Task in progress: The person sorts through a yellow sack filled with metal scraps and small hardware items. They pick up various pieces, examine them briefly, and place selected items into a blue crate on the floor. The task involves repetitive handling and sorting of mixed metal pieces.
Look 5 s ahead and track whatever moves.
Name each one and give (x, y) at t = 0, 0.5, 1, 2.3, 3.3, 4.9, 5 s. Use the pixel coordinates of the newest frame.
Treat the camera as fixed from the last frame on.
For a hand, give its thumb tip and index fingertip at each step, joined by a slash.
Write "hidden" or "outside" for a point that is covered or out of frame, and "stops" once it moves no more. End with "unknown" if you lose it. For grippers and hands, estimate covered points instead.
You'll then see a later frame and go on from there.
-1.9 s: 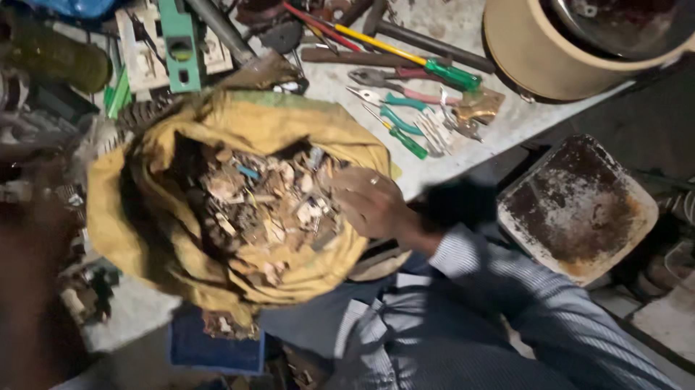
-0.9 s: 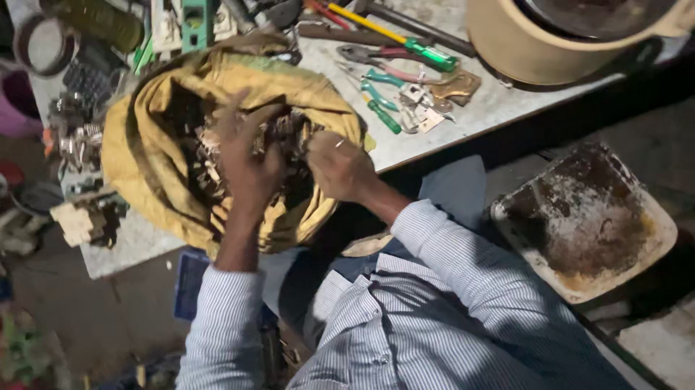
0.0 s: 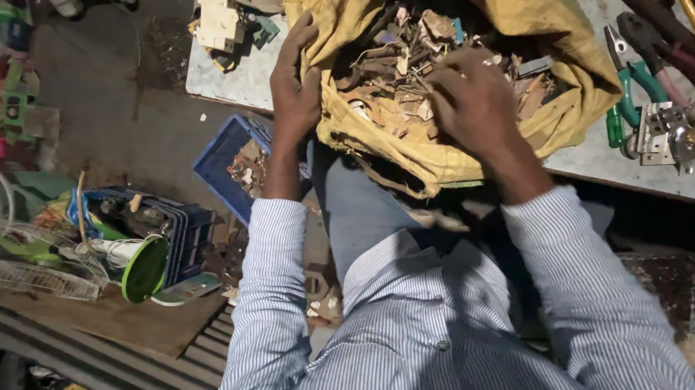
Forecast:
yellow sack of scraps: (445, 70) (446, 65) (454, 72) (443, 65) (426, 74) stops
flat metal scraper blade: (482, 90) (464, 78) (448, 66) (546, 98) (665, 73) hidden hidden
left hand: (311, 70)/(312, 26) (329, 92)/(342, 84) (345, 128)/(361, 120) (392, 100)/(384, 107) (409, 101)/(417, 104) (437, 114)/(420, 95) (435, 115)/(419, 102)
right hand: (429, 93)/(436, 82) (372, 89)/(390, 64) (423, 106)/(430, 98) (615, 104)/(591, 108) outside/(694, 115) outside outside

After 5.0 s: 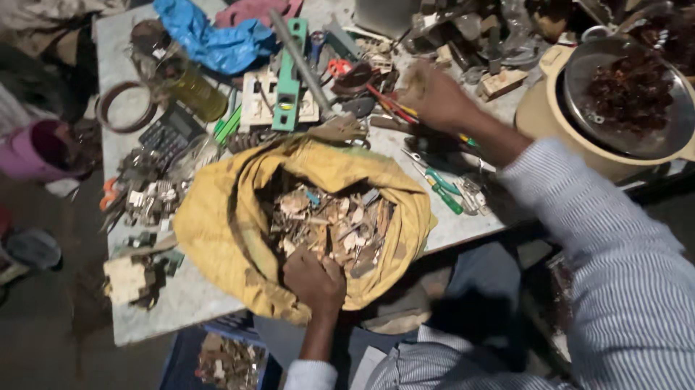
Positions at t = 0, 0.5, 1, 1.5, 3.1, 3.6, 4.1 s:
yellow sack of scraps: (306, 225) (306, 225) (306, 225) (306, 225) (306, 225) (326, 229) (325, 225)
orange-brown scrap strip: hidden (298, 263) outside outside hidden hidden hidden
left hand: (330, 257)/(313, 253) (304, 289)/(303, 278) outside outside outside/(186, 384) (123, 210)/(116, 212) unknown
right hand: (402, 98)/(410, 84) (379, 257)/(364, 243) (379, 305)/(373, 294) (378, 285)/(375, 274) (425, 257)/(428, 240) (419, 261)/(421, 247) (417, 254)/(418, 240)

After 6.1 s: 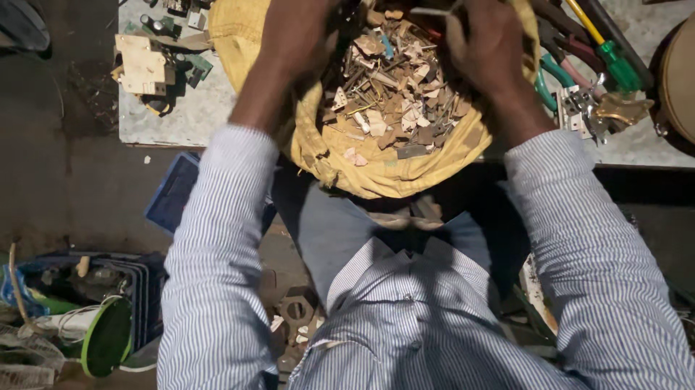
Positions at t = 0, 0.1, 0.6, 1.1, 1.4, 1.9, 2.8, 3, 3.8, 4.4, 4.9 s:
yellow sack of scraps: (380, 76) (378, 77) (371, 81) (370, 88) (372, 85) (364, 79) stops
flat metal scraper blade: (431, 12) (409, 19) (427, 70) (423, 58) (419, 107) (484, 85) (480, 40) hidden hidden hidden hidden
right hand: (450, 21)/(459, 7) (435, 26)/(439, 10) (433, 98)/(420, 84) (444, 68)/(436, 57) (441, 121)/(433, 108) (506, 97)/(501, 84) (506, 54)/(506, 47) unknown

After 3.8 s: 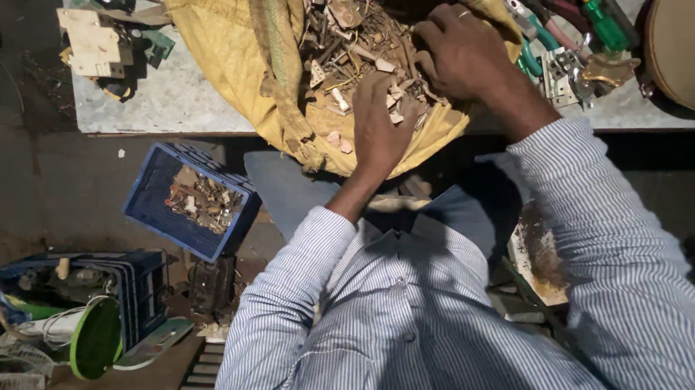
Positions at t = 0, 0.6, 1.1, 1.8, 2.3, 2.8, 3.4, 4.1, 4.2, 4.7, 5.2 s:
handful of mixed scraps: (404, 100) (394, 103) (411, 86) (416, 79) (432, 65) (438, 46) (446, 38) (250, 170) (225, 191) (203, 206) (203, 206)
left hand: (413, 103)/(395, 75) (387, 100)/(375, 71) (385, 81)/(380, 54) (415, 109)/(395, 54) (411, 51)/(420, 20) (403, 21)/outside (399, 4)/outside (118, 229)/(125, 206) (107, 246)/(110, 225) (140, 257)/(150, 239) (276, 281)/(282, 276)
right hand: (420, 54)/(421, 26) (407, 61)/(421, 42) (430, 56)/(436, 38) (430, 41)/(428, 35) (451, 27)/(437, 18) (459, 21)/(449, 3) (440, 23)/(418, 11) (131, 231)/(123, 225) (119, 241)/(116, 237) (130, 199)/(150, 208) (293, 226)/(288, 220)

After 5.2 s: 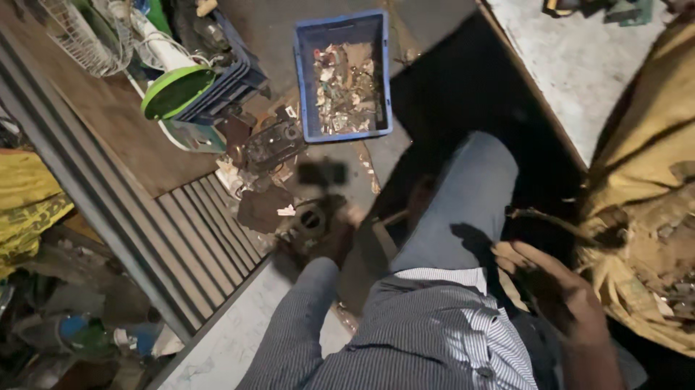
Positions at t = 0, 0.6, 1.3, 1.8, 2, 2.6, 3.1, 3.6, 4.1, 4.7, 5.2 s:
flat metal scraper blade: (510, 290) outside hidden hidden hidden hidden hidden hidden hidden hidden hidden
left hand: (347, 217)/(350, 216) (431, 243)/(445, 231) (664, 360)/outside (639, 346)/outside (632, 352)/outside (663, 296)/outside (645, 293)/(660, 269) (605, 296)/(627, 276) (594, 286)/(610, 279) (653, 315)/(693, 287) (685, 334)/outside
right hand: (581, 286)/(518, 245) outside outside outside outside outside outside outside (654, 257)/(655, 237) outside outside

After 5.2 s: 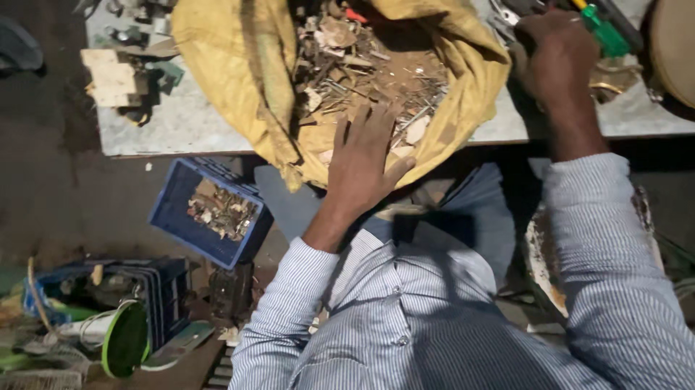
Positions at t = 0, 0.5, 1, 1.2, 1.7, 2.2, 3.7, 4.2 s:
yellow sack of scraps: (342, 70) (343, 91) (336, 92) stops
flat metal scraper blade: hidden (381, 50) (365, 75) (402, 38) (386, 54) (383, 66) (360, 85) (326, 70)
white perforated block: hidden hidden hidden hidden (340, 124) (313, 131) (351, 145) (351, 156)
left hand: (408, 165)/(390, 110) (264, 108)/(236, 59) (243, 108)/(215, 68) (299, 118)/(288, 92) (351, 140)/(351, 116) (322, 139)/(300, 120) (364, 171)/(352, 151) (368, 164)/(299, 123)
right hand: (523, 54)/(526, 35) (422, 62)/(412, 48) (394, 85)/(379, 63) (428, 54)/(419, 36) (406, 61)/(401, 51) (411, 69)/(404, 59) (390, 92)/(375, 80) (362, 74)/(346, 63)

